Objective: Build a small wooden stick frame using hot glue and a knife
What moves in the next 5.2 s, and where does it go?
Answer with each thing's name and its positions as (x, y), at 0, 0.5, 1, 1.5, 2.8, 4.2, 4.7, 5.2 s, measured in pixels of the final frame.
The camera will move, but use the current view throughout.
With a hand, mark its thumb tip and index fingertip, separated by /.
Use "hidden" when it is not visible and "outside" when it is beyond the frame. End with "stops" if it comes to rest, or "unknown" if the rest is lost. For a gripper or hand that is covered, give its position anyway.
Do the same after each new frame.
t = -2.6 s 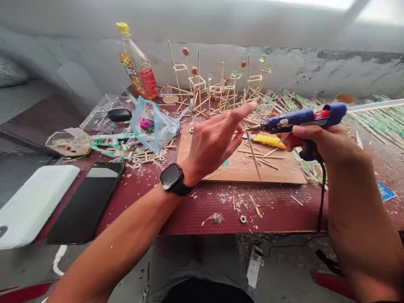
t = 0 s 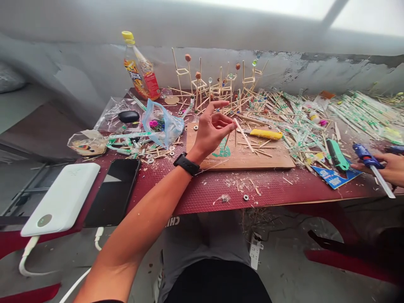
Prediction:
blue hot glue gun: hidden (357, 162) (350, 156) stops
left hand: (235, 127)/(229, 105) (236, 128)/(234, 108) (235, 129)/(233, 108) (242, 129)/(234, 108) (241, 131)/(238, 110) (228, 130)/(242, 110) (246, 136)/(246, 113) (253, 163)/(254, 98)

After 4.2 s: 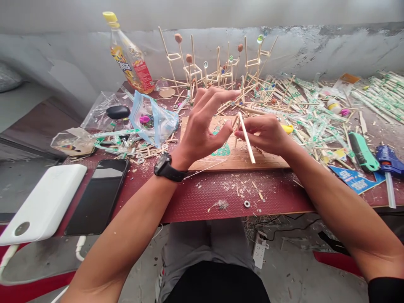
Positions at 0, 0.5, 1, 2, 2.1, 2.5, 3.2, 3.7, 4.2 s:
left hand: (225, 125)/(241, 98) (247, 132)/(247, 102) (253, 168)/(255, 79) (261, 176)/(255, 68) (261, 176)/(256, 68) (253, 172)/(249, 73) (262, 162)/(251, 65) (259, 162)/(249, 68) (244, 119)/(240, 115)
right hand: (236, 133)/(241, 138) (235, 133)/(241, 139) (236, 133)/(244, 140) (240, 129)/(240, 127) (240, 128)/(240, 127) (238, 129)/(242, 133) (241, 127)/(235, 111) stops

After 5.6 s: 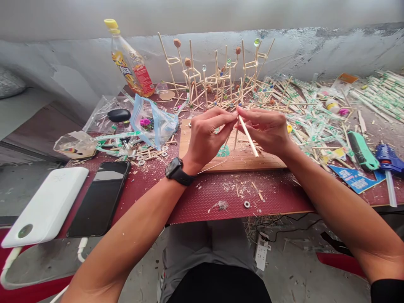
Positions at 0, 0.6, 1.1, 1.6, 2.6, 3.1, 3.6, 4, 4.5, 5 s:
glued wooden stick frame: (244, 133) (243, 133) (241, 135) (242, 135) (241, 135) (241, 134) (242, 136) (247, 135) (256, 122) (254, 120)
left hand: (237, 120)/(245, 121) (237, 120)/(244, 120) (239, 120)/(243, 120) (240, 119)/(235, 122) (241, 120)/(239, 123) (235, 125)/(234, 127) (238, 119)/(243, 119) (247, 121)/(236, 117) (246, 126)/(239, 121) (244, 128)/(234, 127)
right hand: (237, 130)/(235, 109) (239, 128)/(238, 102) (239, 125)/(235, 123) (239, 126)/(235, 123) (240, 126)/(235, 125) (239, 127)/(235, 123) (237, 127)/(234, 124) (236, 128)/(234, 129) (238, 126)/(237, 125) (237, 130)/(236, 132)

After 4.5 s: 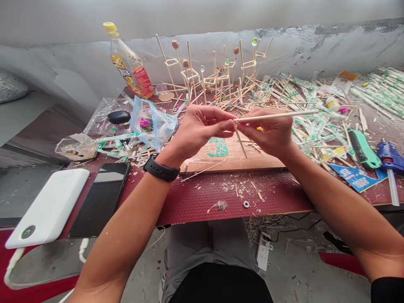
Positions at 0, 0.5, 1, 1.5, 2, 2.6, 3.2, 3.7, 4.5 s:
glued wooden stick frame: (254, 122) (251, 120) (249, 122) (242, 131) (240, 133) (236, 136) (240, 135) (226, 118) (225, 119)
left hand: (243, 126)/(237, 122) (241, 128)/(232, 127) (241, 132)/(232, 131) (245, 124)/(237, 115) (237, 123)/(238, 118) (239, 122)/(237, 121) (245, 124)/(230, 112) (243, 125)/(232, 113) (233, 126)/(233, 128)
right hand: (236, 127)/(235, 126) (235, 130)/(235, 132) (235, 132)/(234, 135) (236, 127)/(241, 114) (235, 127)/(238, 120) (235, 129)/(238, 123) (238, 125)/(235, 122) (238, 126)/(239, 124) (235, 134)/(234, 140)

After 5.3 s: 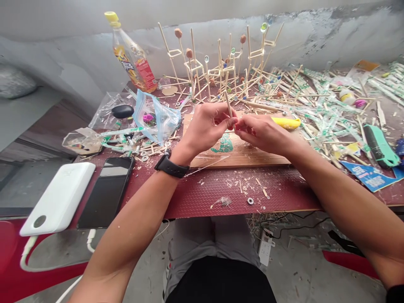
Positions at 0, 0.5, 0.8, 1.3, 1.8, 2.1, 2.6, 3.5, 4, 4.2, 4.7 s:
glued wooden stick frame: (229, 110) (230, 109) (232, 112) (244, 107) (240, 107) (240, 106) (241, 106) (237, 104) (240, 105) stops
left hand: (244, 118)/(236, 122) (232, 93)/(229, 95) (233, 98)/(225, 102) (244, 115)/(243, 113) (240, 116)/(244, 113) (240, 116)/(245, 115) (240, 118)/(244, 116) (246, 118)/(244, 111) (244, 117)/(246, 115) stops
right hand: (237, 130)/(241, 133) (240, 119)/(237, 116) (241, 118)/(243, 124) (240, 118)/(244, 118) (240, 120)/(244, 117) (241, 122)/(243, 117) stops

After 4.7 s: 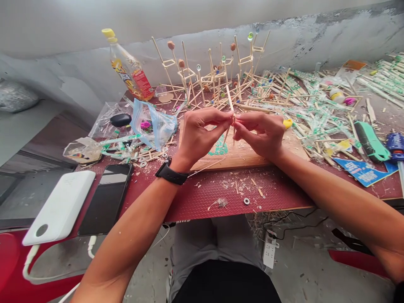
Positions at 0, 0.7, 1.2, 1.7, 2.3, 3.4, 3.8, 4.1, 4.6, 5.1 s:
glued wooden stick frame: (232, 111) (231, 109) (231, 109) (232, 110) (231, 108) (225, 117) (231, 130) (247, 129) (250, 92) (235, 82)
left hand: (236, 122)/(237, 120) (236, 120)/(234, 117) (234, 122)/(233, 125) (234, 122)/(232, 128) (233, 122)/(231, 128) (227, 114)/(224, 112) (229, 114)/(223, 111) (231, 116)/(229, 106) (232, 120)/(230, 116) (224, 110)/(218, 110)
right hand: (234, 126)/(233, 123) (233, 126)/(231, 119) (232, 124)/(232, 130) (233, 124)/(231, 129) (232, 126)/(230, 120) (240, 118)/(240, 95) (237, 116)/(232, 107) (241, 111)/(238, 118) (239, 116)/(235, 120) (335, 95)/(259, 97)

